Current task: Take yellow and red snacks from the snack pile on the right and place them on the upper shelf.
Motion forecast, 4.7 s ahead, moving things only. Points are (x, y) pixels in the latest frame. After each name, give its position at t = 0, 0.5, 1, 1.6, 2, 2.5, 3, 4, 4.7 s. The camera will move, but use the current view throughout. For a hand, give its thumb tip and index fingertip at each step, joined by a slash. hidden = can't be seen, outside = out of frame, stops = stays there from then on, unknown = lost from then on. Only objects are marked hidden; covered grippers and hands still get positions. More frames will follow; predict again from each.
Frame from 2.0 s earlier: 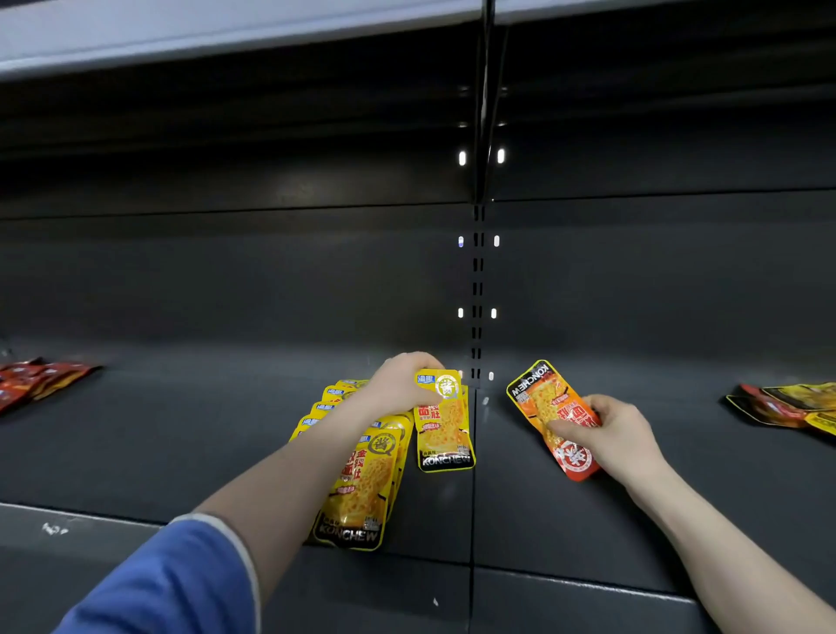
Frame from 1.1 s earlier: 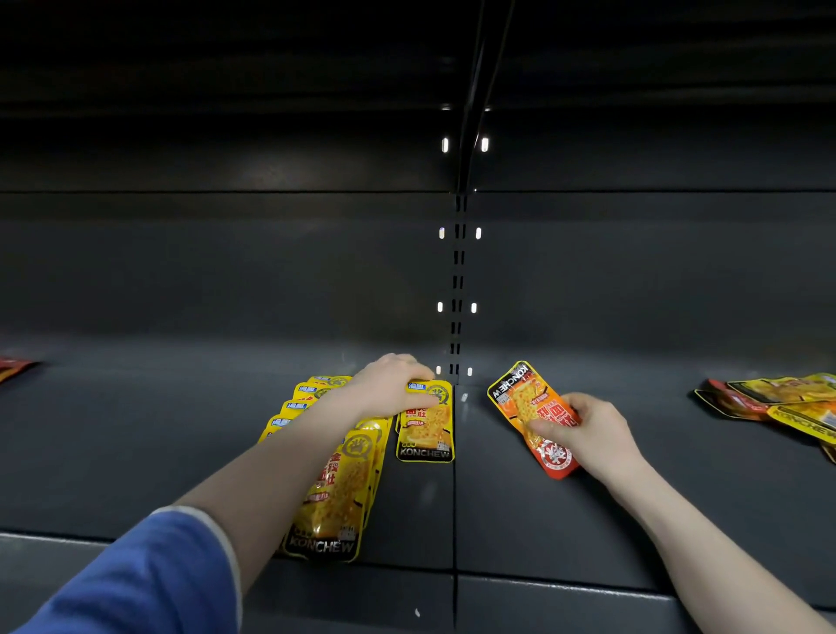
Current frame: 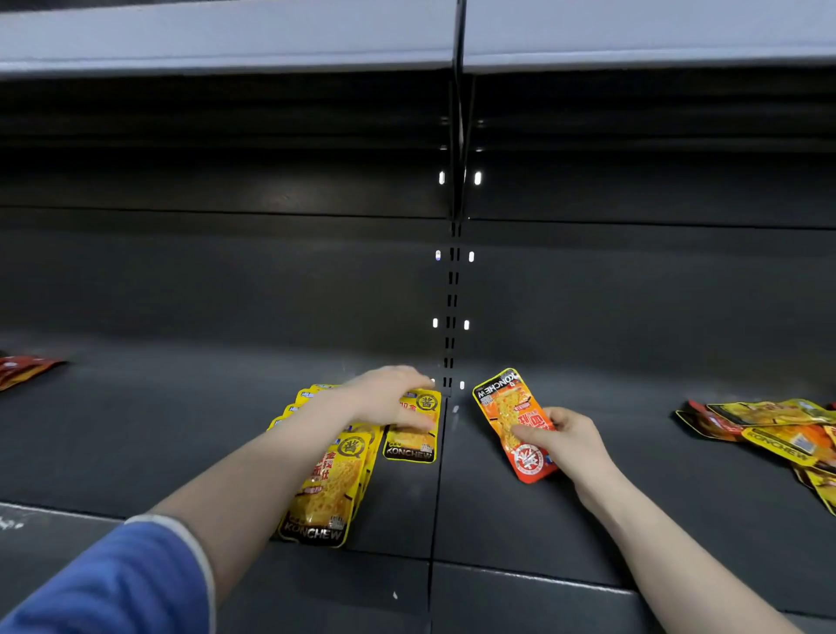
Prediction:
red snack packet: (517, 425) (387, 399) (80, 389) outside outside (28, 352) (50, 374) (39, 378) (39, 378)
left hand: (434, 419)/(432, 379) (270, 392)/(267, 370) outside outside outside outside outside outside outside
right hand: (510, 432)/(516, 424) (379, 403)/(389, 391) (83, 399)/(99, 387) outside outside (40, 356)/(61, 338) (60, 360)/(73, 355) (39, 378)/(70, 356) (36, 367)/(73, 357)

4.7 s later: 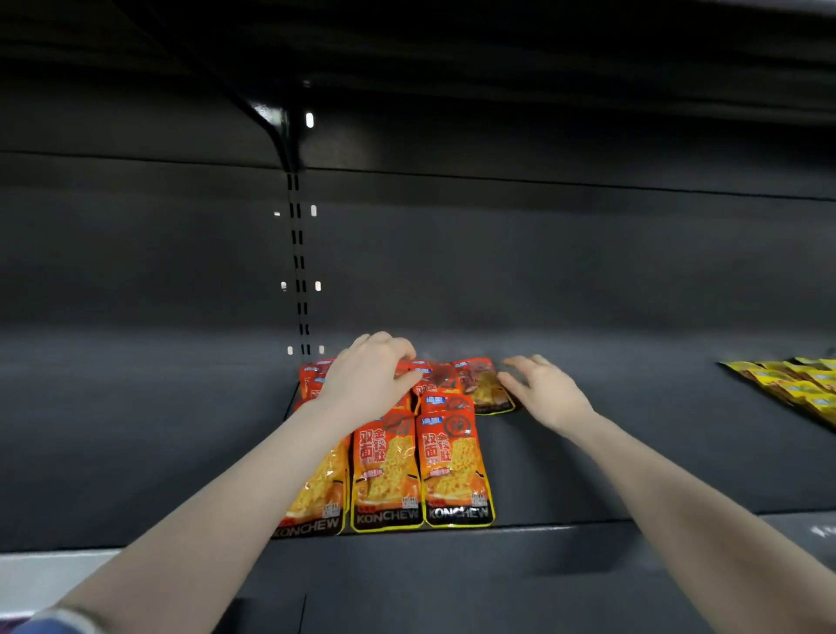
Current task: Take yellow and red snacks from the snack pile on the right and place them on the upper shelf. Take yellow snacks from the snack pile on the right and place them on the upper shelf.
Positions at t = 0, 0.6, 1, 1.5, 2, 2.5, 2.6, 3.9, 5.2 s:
left hand: (423, 366)/(417, 350) (701, 389)/(672, 363) outside outside outside outside outside outside outside
right hand: (503, 372)/(506, 358) (799, 398)/(789, 388) outside outside outside outside outside outside outside

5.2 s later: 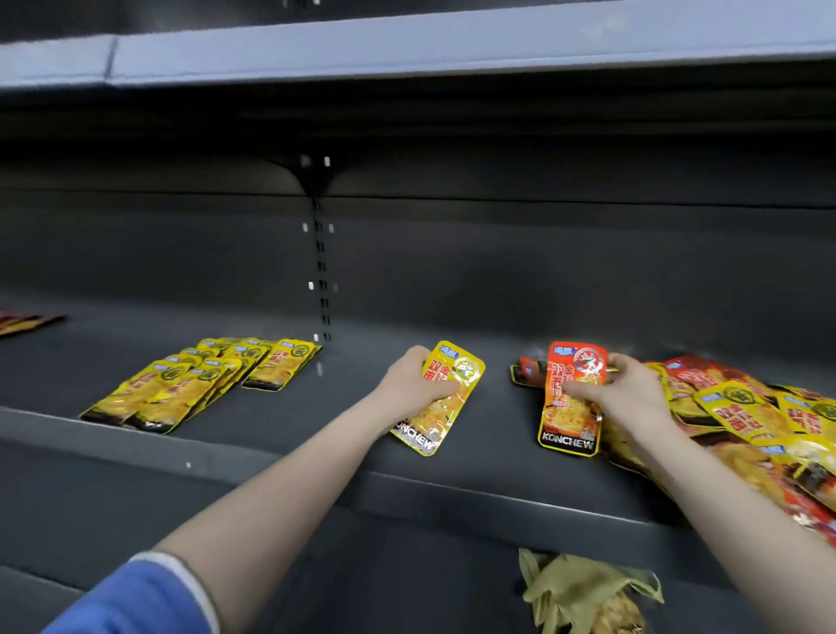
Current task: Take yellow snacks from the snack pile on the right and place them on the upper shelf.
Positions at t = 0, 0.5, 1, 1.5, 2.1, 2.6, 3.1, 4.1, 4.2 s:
yellow snack packet: (438, 397) (283, 380) (282, 377) (291, 370) (286, 367) (285, 362) (287, 360) (267, 374) (265, 376)
red snack packet: (572, 397) (402, 380) (397, 371) (401, 373) (388, 375) (382, 375) (379, 376) (140, 330) (103, 330)
left hand: (455, 382)/(438, 367) (292, 363)/(280, 354) (280, 365)/(268, 346) (271, 370)/(269, 349) (294, 365)/(269, 357) (293, 367)/(267, 359) (294, 358)/(272, 348) (26, 332)/(27, 312) outside
right hand: (555, 388)/(584, 360) (392, 374)/(404, 360) (389, 364)/(400, 352) (394, 367)/(403, 356) (382, 371)/(392, 360) (377, 370)/(386, 358) (374, 371)/(382, 361) (138, 322)/(155, 317) (101, 321)/(120, 318)

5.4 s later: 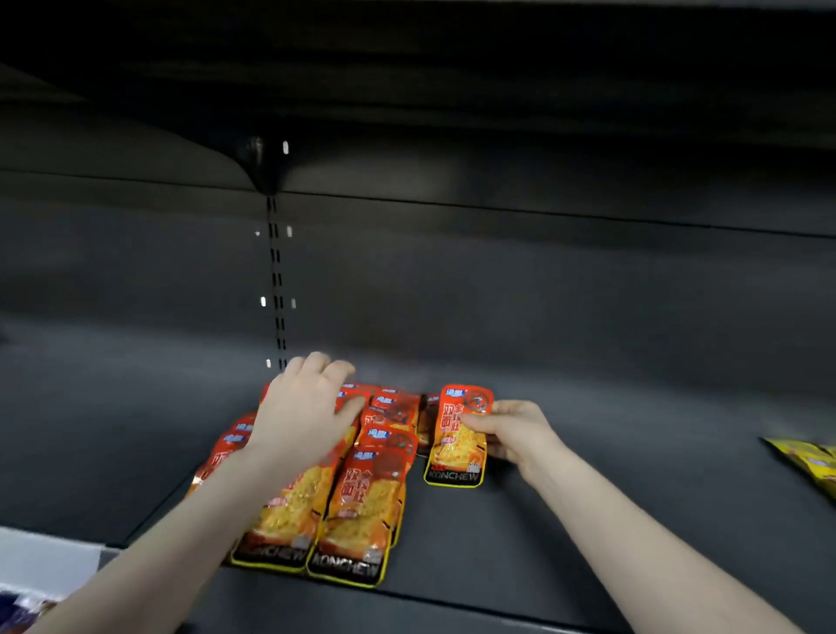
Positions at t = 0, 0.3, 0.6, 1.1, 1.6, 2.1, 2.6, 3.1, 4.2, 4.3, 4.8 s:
left hand: (364, 388)/(353, 359) (365, 383)/(359, 354) (371, 377)/(369, 346) (372, 378)/(368, 349) (388, 385)/(383, 354) (522, 427)/(509, 386) outside outside outside outside outside
right hand: (456, 422)/(463, 414) (443, 422)/(461, 426) (445, 424)/(464, 432) (447, 420)/(459, 428) (489, 426)/(498, 417) (632, 471)/(627, 458) outside outside outside outside outside

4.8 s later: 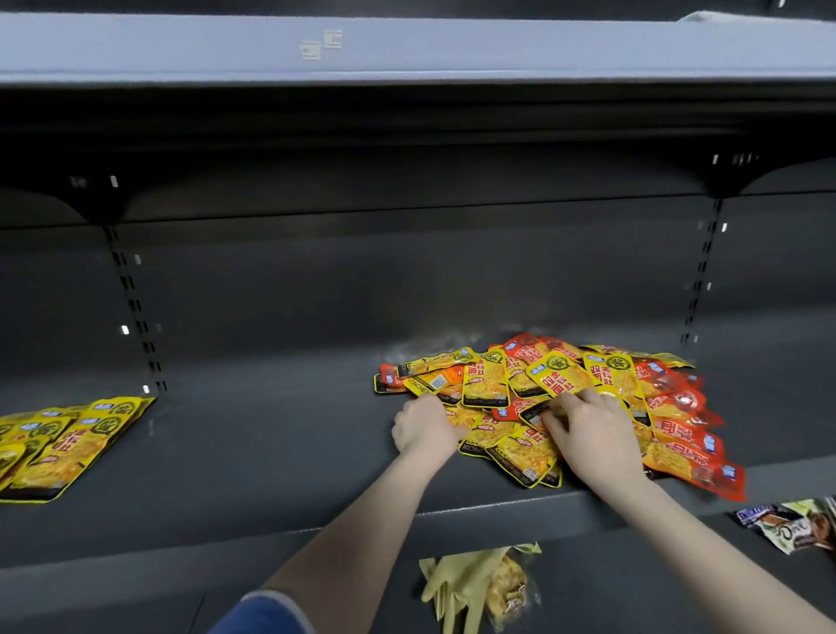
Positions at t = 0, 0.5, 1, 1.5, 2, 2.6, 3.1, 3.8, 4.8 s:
yellow snack packet: (461, 421) (411, 444) (400, 435) (377, 442) (348, 433) (321, 436) (279, 436) outside outside
yellow snack packet: (525, 455) (525, 455) (525, 455) (508, 459) (509, 457) (468, 452) (410, 421) (91, 449) (62, 474)
left hand: (466, 427)/(429, 414) (412, 465)/(399, 449) (409, 435)/(356, 424) (387, 444)/(345, 429) (365, 442)/(340, 438) (333, 445)/(321, 435) (287, 436)/(278, 419) outside outside
right hand: (546, 415)/(559, 413) (548, 425)/(563, 420) (523, 448)/(566, 432) (501, 443)/(513, 429) (513, 458)/(530, 415) (461, 461)/(477, 431) (399, 421)/(406, 415) (94, 444)/(98, 438) (60, 473)/(83, 465)

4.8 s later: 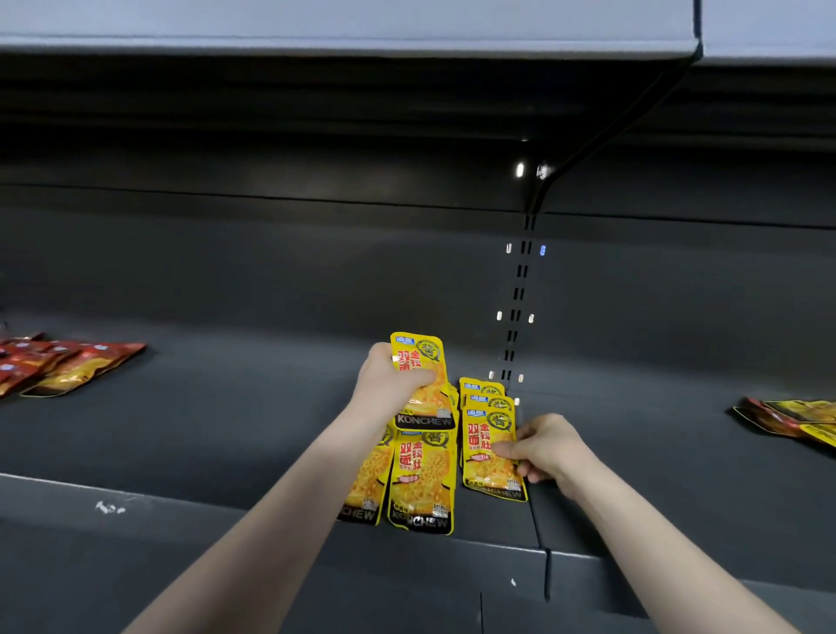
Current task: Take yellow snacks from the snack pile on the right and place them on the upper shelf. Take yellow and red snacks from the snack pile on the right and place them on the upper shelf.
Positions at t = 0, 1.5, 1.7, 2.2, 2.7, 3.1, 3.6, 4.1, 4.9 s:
yellow snack packet: (422, 380) (498, 466) (497, 466) (499, 463) (471, 471) (471, 471) (471, 471) hidden hidden
yellow snack packet: (492, 452) (495, 417) (495, 417) (495, 417) (495, 417) (495, 417) (495, 417) hidden hidden
left hand: (436, 375)/(414, 359) (510, 443)/(464, 407) (511, 443)/(467, 419) (518, 440)/(474, 416) (573, 466)/(542, 441) (636, 448)/(601, 419) (806, 447)/(754, 419) outside outside
right hand: (491, 450)/(508, 447) (624, 433)/(629, 443) (622, 438)/(629, 446) (626, 443)/(631, 451) (696, 461)/(697, 462) (799, 484)/(800, 479) outside outside outside

